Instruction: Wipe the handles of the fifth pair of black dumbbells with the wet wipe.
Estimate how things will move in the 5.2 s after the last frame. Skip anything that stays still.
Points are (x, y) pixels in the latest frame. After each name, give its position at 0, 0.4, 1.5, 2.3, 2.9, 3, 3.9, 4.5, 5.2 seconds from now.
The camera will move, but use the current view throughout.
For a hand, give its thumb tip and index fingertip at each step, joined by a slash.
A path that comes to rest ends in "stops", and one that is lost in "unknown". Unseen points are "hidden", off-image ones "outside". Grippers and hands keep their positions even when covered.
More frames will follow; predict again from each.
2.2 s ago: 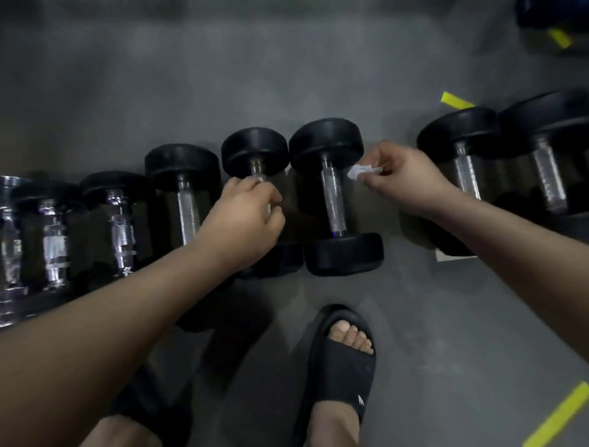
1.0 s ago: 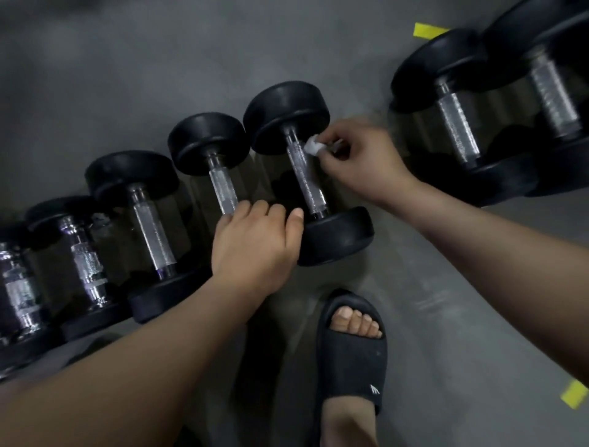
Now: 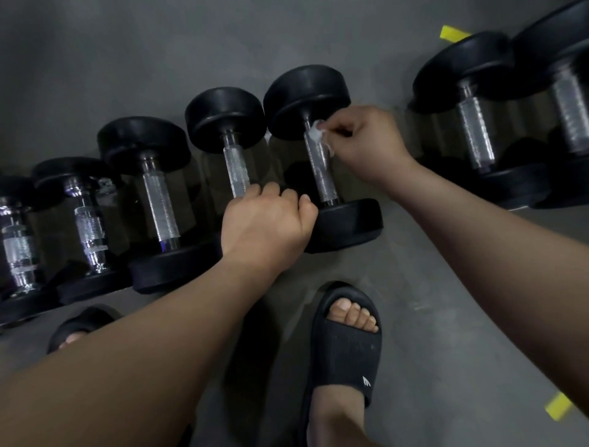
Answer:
white wet wipe: (318, 134) (325, 150) (338, 195) (323, 192) (327, 144) (324, 146) (322, 141) (331, 128) (339, 129)
black dumbbell with chrome handle: (320, 161) (320, 161) (320, 161) (320, 161) (320, 161) (320, 161) (322, 160) (336, 154) (343, 153)
left hand: (300, 196)/(281, 216) (302, 197)/(283, 214) (301, 200)/(282, 216) (302, 198)/(283, 214) (318, 202)/(287, 213) (322, 208)/(288, 214) (325, 221)/(292, 217) (360, 219)/(328, 211) (364, 244)/(344, 192)
right hand: (320, 131)/(321, 135) (329, 157)/(332, 155) (348, 193)/(343, 191) (330, 193)/(322, 187) (330, 149)/(327, 146) (327, 148)/(326, 145) (327, 139)/(322, 134) (339, 128)/(330, 121) (344, 126)/(335, 122)

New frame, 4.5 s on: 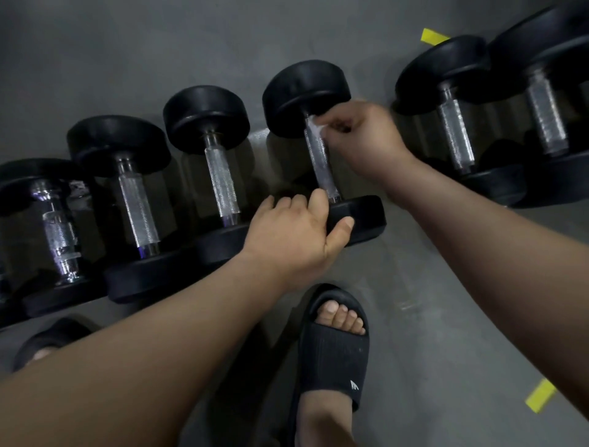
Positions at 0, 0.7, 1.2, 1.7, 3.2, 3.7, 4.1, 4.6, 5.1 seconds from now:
white wet wipe: (316, 129) (324, 129) (326, 138) (333, 135) (339, 133) (361, 140) (355, 130) (352, 129) (344, 129)
black dumbbell with chrome handle: (321, 155) (328, 154) (332, 155) (338, 153) (345, 150) stops
left hand: (346, 221)/(313, 213) (350, 246)/(329, 194) (342, 247)/(329, 205) (348, 246)/(338, 198) (358, 245)/(350, 199) stops
right hand: (324, 129)/(315, 122) (328, 127)/(320, 123) (332, 139)/(325, 134) (341, 135)/(330, 131) (348, 132)/(333, 131) (354, 150)/(366, 130) (363, 136)/(362, 113) (345, 133)/(349, 122) (349, 126)/(343, 123)

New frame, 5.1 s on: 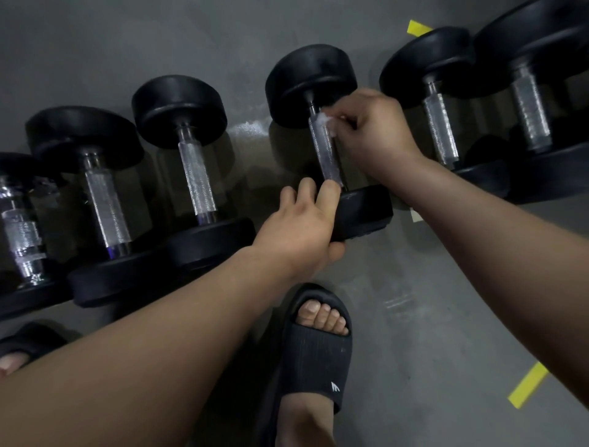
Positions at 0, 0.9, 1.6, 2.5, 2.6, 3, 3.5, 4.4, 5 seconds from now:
white wet wipe: (325, 124) (327, 165) (330, 157) (340, 180) (343, 182) (353, 175) (345, 144) (336, 137) (336, 116)
black dumbbell with chrome handle: (325, 144) (323, 143) (324, 144) (328, 144) (330, 144) (338, 141) (338, 142) (341, 140) (343, 140)
left hand: (340, 245)/(330, 195) (339, 246)/(328, 196) (342, 245)/(330, 198) (345, 236)/(321, 191) (345, 231)/(323, 189) (365, 227)/(340, 190) (362, 228)/(339, 193) (363, 225)/(345, 186) (366, 220)/(350, 179)
right hand: (330, 120)/(324, 117) (330, 164)/(325, 157) (333, 163)/(332, 158) (346, 181)/(342, 176) (351, 183)/(346, 179) (359, 171)/(355, 161) (345, 153)/(346, 146) (339, 137)/(337, 131) (335, 116)/(334, 116)

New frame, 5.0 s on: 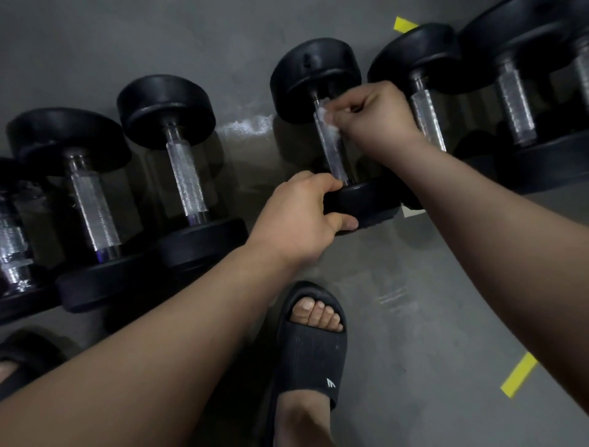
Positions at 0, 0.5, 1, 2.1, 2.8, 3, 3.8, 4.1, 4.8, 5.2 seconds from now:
white wet wipe: (325, 113) (333, 113) (335, 135) (344, 131) (334, 118) (332, 126) (340, 112) (342, 114) (340, 108) (336, 116)
black dumbbell with chrome handle: (332, 137) (334, 137) (333, 137) (333, 137) (334, 137) (334, 137) (343, 136) (348, 135) stops
left hand: (356, 217)/(340, 176) (361, 215)/(344, 178) (360, 215)/(342, 175) (363, 215)/(345, 176) (362, 214)/(347, 175) (365, 213)/(347, 176) (357, 209)/(347, 182) (374, 203)/(362, 174) (350, 201)/(359, 173) (355, 202)/(359, 171)
right hand: (323, 113)/(323, 113) (331, 106)/(340, 116) (338, 138)/(346, 133) (352, 135)/(349, 114) (344, 113)/(337, 108) (344, 127)/(334, 120) (347, 112)/(336, 107) (352, 112)/(342, 107) (350, 110)/(340, 109) (345, 117)/(339, 121)

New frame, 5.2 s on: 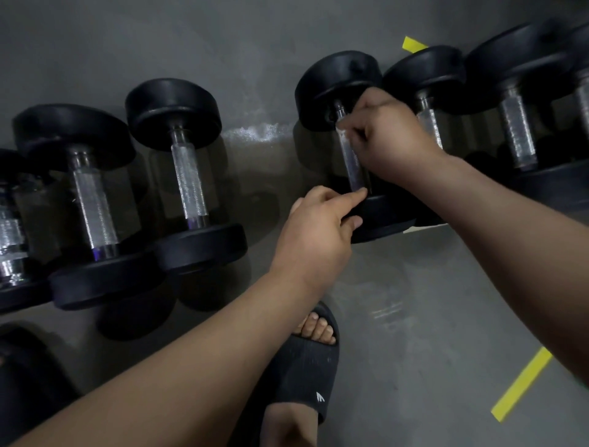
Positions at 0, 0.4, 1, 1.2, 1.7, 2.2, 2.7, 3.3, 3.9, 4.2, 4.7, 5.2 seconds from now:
white wet wipe: (341, 130) (345, 141) (355, 178) (350, 159) (357, 188) (361, 192) (359, 147) (362, 156) (350, 180) (352, 126) (339, 148) (346, 148)
left hand: (355, 215)/(361, 185) (356, 213)/(336, 194) (356, 211)/(334, 194) (356, 211)/(334, 196) (355, 210)/(334, 196) (355, 210)/(335, 195) (354, 212)/(334, 199) (355, 212)/(336, 202) (354, 213)/(335, 203) (354, 212)/(337, 204) (354, 213)/(336, 202) (329, 160)/(321, 160)
right hand: (350, 131)/(344, 134) (351, 141)/(341, 138) (366, 176)/(349, 174) (359, 156)/(345, 153) (367, 177)/(349, 180) (377, 183)/(358, 190) (361, 148)/(352, 138) (363, 163)/(373, 158) (355, 187)/(352, 181) (353, 128)/(349, 123) (343, 149)/(341, 155) (356, 157)/(360, 147)

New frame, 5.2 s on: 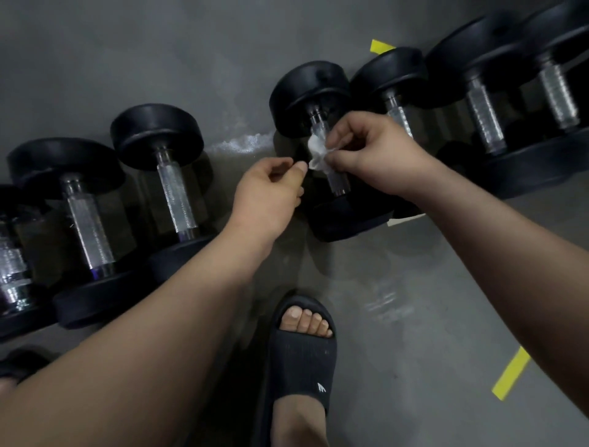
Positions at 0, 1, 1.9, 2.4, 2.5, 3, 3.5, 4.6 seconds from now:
white wet wipe: (318, 151) (304, 162) (298, 156) (323, 139) (324, 142) (322, 132) (324, 128) (314, 126)
left hand: (304, 164)/(297, 164) (291, 165)/(296, 153) (293, 151)/(289, 146) (324, 157)/(324, 155) (328, 155)/(322, 152) (330, 132)/(322, 135) (333, 128)/(323, 134) (325, 117)/(317, 130)
right hand: (329, 158)/(331, 149) (313, 174)/(327, 175) (347, 160)/(344, 159) (359, 166)/(359, 176) (362, 170)/(366, 184) (364, 170)/(371, 186) (366, 171)/(376, 187) (367, 172)/(376, 187)

